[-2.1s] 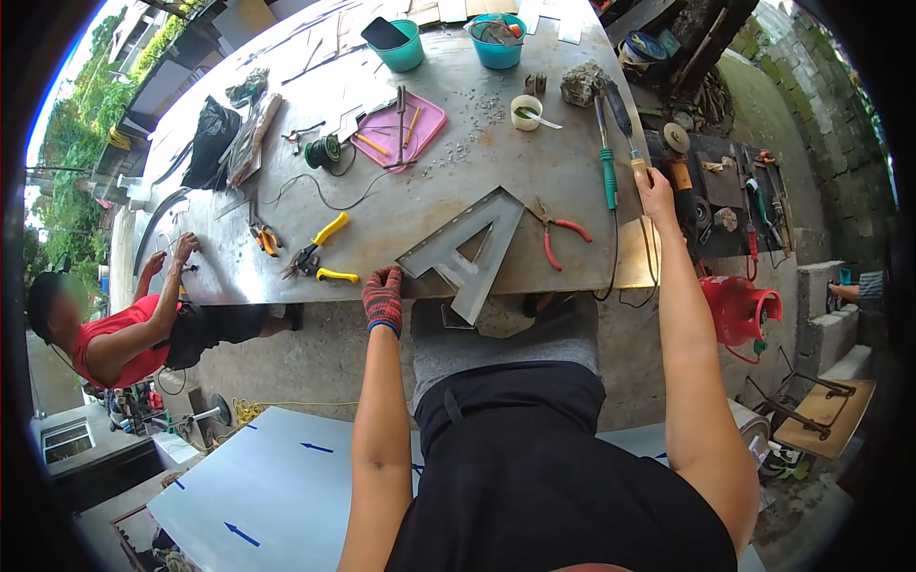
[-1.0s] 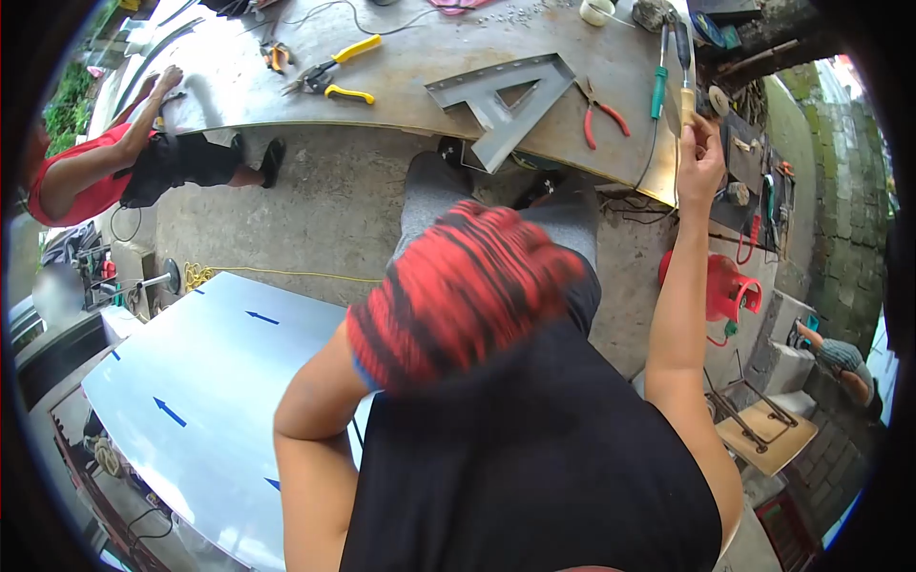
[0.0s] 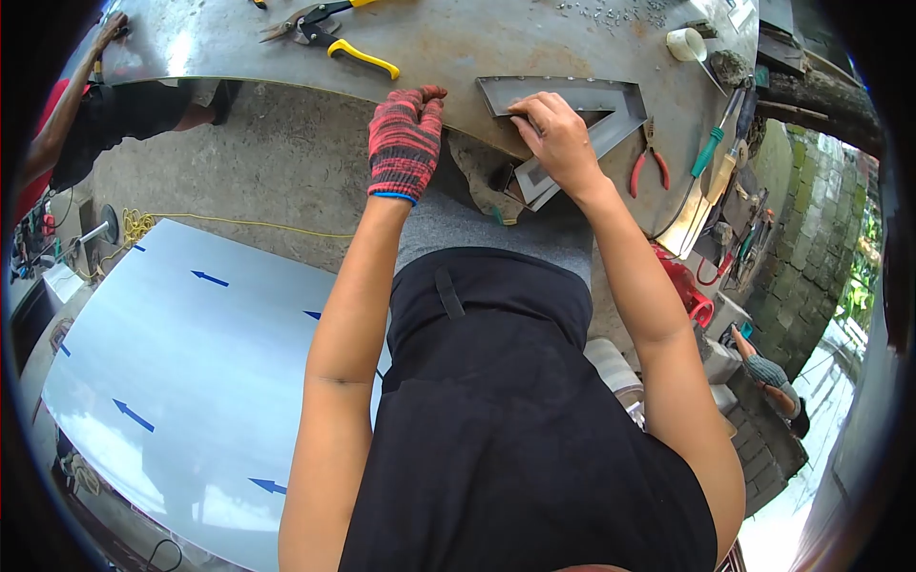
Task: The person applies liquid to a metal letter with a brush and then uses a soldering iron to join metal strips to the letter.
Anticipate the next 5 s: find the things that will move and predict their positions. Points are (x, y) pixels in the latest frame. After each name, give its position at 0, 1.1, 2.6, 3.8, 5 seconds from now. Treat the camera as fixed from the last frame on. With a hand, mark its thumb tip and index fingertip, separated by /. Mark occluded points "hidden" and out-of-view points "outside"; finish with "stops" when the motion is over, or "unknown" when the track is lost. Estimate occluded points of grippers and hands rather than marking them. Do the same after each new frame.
left hand: (436, 98)/(437, 89) (457, 93)/(445, 86) (486, 101)/(459, 88) (482, 101)/(457, 92) unknown
right hand: (519, 122)/(517, 110) (520, 118)/(512, 108) (517, 119)/(514, 110) (619, 63)/(621, 49) (589, 12)/(586, 8)

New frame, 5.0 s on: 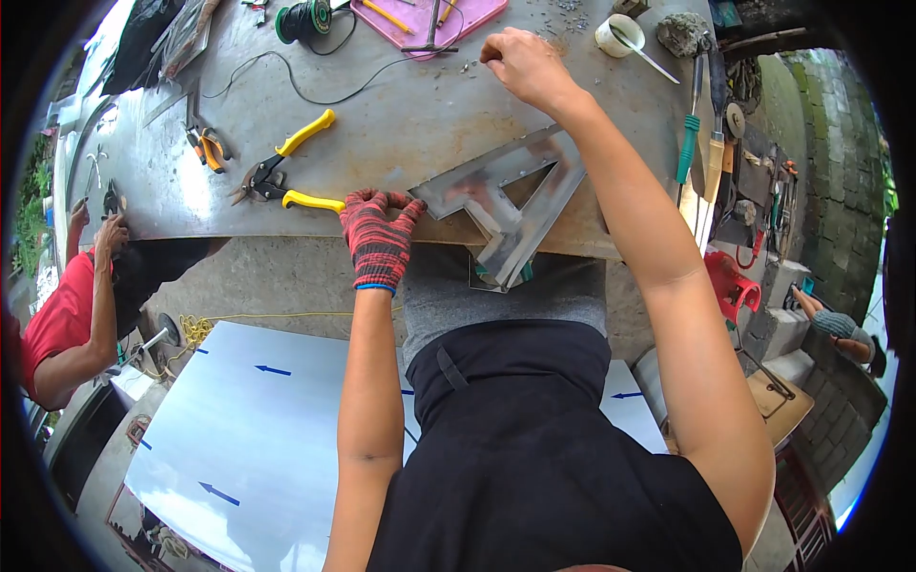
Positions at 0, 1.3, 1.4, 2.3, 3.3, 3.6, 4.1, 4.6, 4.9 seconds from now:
right hand: (493, 60)/(489, 56) (507, 54)/(503, 50) (482, 65)/(480, 59) (439, 89)/(446, 84) (523, 58)/(530, 51) (524, 58)/(534, 52) (534, 55)/(542, 52) (537, 48)/(540, 44) (528, 46)/(536, 42)

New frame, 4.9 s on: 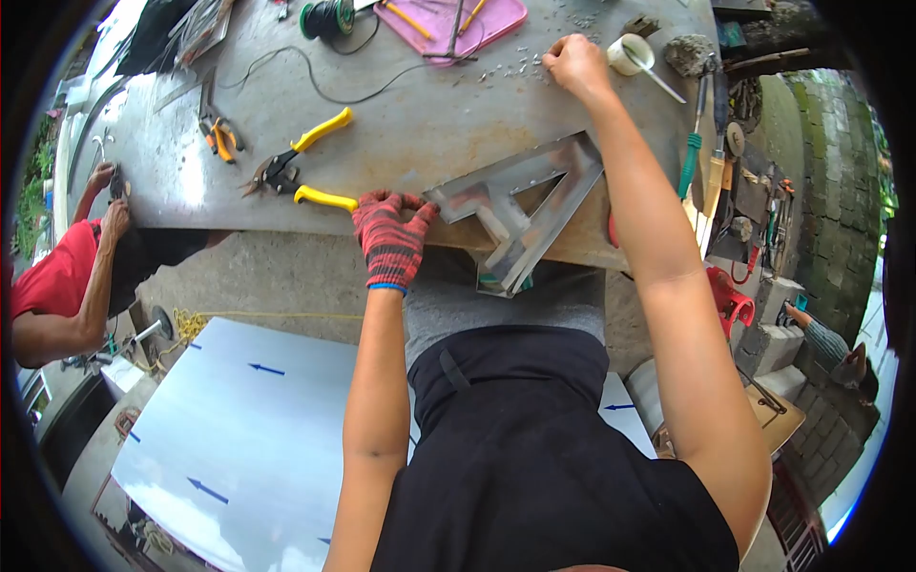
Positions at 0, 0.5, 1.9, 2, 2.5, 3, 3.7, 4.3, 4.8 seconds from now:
thin metal-handled flux brush: (657, 79) (657, 79) (657, 79) (657, 79) (658, 65) (677, 63) (490, 186) (673, 95) (668, 63)
right hand: (543, 60)/(551, 57) (463, 205)/(469, 203) (643, 96)/(645, 98) (652, 91)/(659, 96) (653, 58)/(658, 59) (684, 64)/(682, 68) (487, 192)/(490, 188) (668, 85)/(669, 85) (672, 59)/(676, 59)

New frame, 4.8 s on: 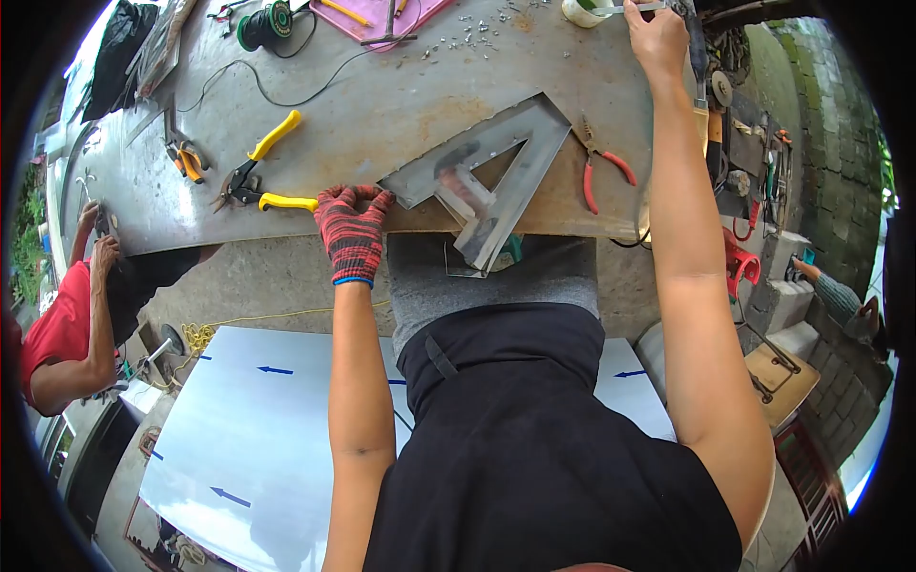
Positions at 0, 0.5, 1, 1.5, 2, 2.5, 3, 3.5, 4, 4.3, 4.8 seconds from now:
wooden-handled soldering iron: (701, 97) (701, 97) (701, 97) (701, 97) (701, 97) (701, 97) (701, 97) (701, 97) (701, 97) (701, 95) (732, 96)
thin metal-handled flux brush: (627, 9) (562, 45) (423, 160) (462, 152) (438, 160) (456, 164) (448, 172) (624, 43) (644, 27) (630, 23) (630, 23)
right hand: (632, 3)/(637, 4) (577, 36)/(575, 29) (419, 161)/(421, 157) (454, 157)/(456, 152) (430, 165)/(435, 160) (449, 170)/(451, 164) (443, 177)/(446, 174) (632, 39)/(636, 41) (670, 36)/(686, 53) (687, 128)/(699, 125) (728, 144)/(732, 138)

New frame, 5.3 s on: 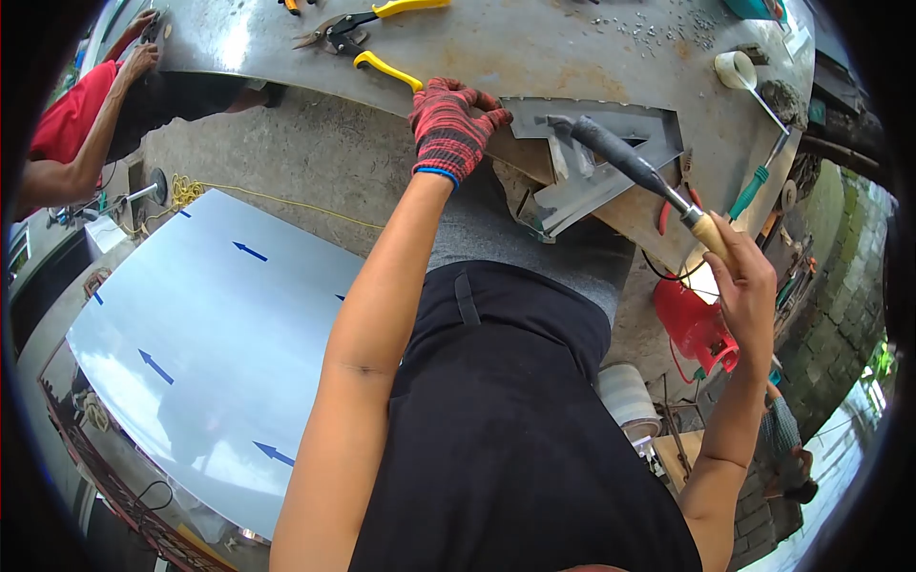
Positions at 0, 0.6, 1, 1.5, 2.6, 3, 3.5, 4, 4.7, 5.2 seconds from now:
wooden-handled soldering iron: (673, 196) (639, 168) (647, 167) (658, 165) (651, 159) (646, 159) (634, 159) (639, 164) (658, 163) (664, 165)
right hand: (715, 255)/(722, 213) (696, 226)/(692, 181) (696, 226)/(692, 181) (701, 220)/(695, 175) (682, 223)/(685, 179) (681, 229)/(683, 181) (683, 229)/(683, 181) (681, 229)/(681, 181) (682, 222)/(684, 181) (690, 223)/(690, 186)

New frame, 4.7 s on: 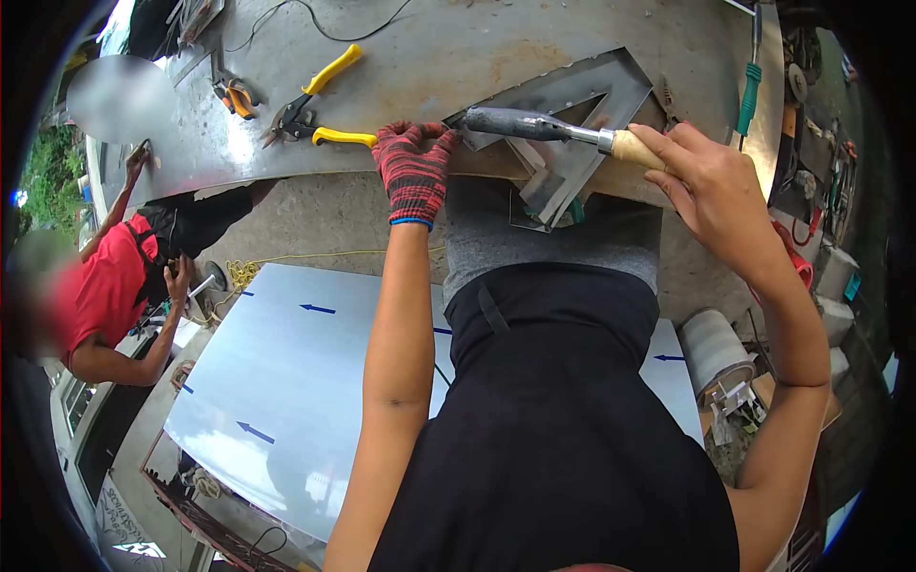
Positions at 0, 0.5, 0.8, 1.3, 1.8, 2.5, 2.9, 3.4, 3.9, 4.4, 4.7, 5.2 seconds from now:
wooden-handled soldering iron: (580, 133) (589, 132) (610, 126) (613, 55) (531, 32) (492, 38) (483, 33) (481, 30) (476, 32) (476, 33) (469, 34) (462, 36)
right hand: (657, 175)/(639, 129) (667, 172)/(651, 130) (690, 160)/(669, 114) (713, 31)/(670, 2) outside outside outside outside outside outside outside outside

